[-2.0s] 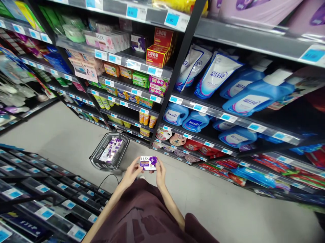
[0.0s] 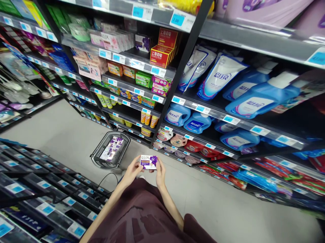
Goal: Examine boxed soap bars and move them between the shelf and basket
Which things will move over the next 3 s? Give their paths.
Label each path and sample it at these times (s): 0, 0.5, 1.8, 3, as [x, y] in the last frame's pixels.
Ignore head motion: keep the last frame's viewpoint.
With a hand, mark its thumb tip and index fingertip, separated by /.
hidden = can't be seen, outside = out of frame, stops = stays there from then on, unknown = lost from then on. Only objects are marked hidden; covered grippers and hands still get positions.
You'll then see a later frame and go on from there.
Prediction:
left hand: [142, 166]/[141, 155] [143, 165]/[141, 155] [148, 174]/[146, 157] [146, 176]/[150, 163]
right hand: [157, 162]/[155, 156] [157, 162]/[156, 156] [156, 162]/[153, 155] [150, 164]/[151, 157]

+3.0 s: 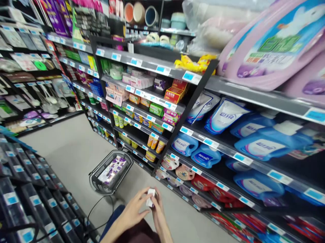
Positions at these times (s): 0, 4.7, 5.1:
white and purple LUX soap box: [151, 197] [156, 86] [152, 87]
left hand: [147, 212]/[153, 195] [105, 172]/[109, 170] [101, 166]/[110, 163]
right hand: [153, 196]/[154, 187] [145, 85]/[151, 81] [103, 169]/[98, 165]

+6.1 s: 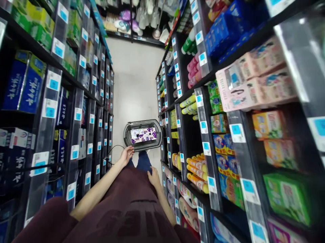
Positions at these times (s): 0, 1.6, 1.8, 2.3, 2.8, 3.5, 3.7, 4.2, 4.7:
white and purple LUX soap box: hidden hidden [142, 145] [149, 155] [136, 164] [133, 166] [138, 170] [146, 194] [143, 198]
right hand: [149, 171]/[149, 166] [150, 167]/[157, 161] [150, 166]/[155, 159] [148, 157]/[150, 154] unknown

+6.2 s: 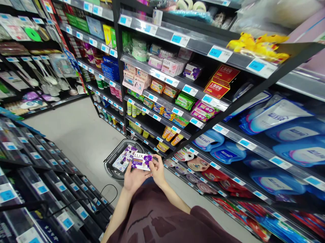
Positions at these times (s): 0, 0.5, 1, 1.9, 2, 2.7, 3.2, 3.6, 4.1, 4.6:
left hand: [133, 160]/[147, 156] [134, 161]/[147, 157] [134, 161]/[147, 157] [132, 160]/[146, 158] [132, 161]/[145, 158] [148, 169]/[138, 155] [145, 167]/[135, 156] stops
right hand: [150, 162]/[152, 157] [150, 162]/[152, 157] [150, 162]/[152, 157] [150, 161]/[151, 156] [150, 160]/[150, 156] [149, 167]/[147, 154] [148, 165]/[145, 156] [147, 164]/[143, 166] [147, 166]/[145, 166] [148, 165]/[146, 166]

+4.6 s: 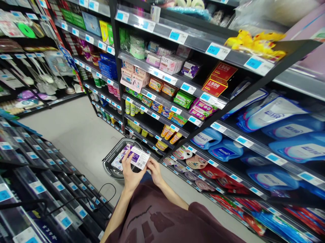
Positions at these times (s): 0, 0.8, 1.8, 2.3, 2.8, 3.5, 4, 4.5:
left hand: [144, 164]/[134, 153] [142, 163]/[129, 152] [141, 163]/[128, 152] [144, 165]/[131, 154] [133, 165]/[135, 153] [128, 160]/[138, 158] stops
right hand: [147, 163]/[145, 165] [138, 179]/[141, 163] [139, 175]/[140, 163] [147, 162]/[142, 161] [148, 161]/[146, 160] stops

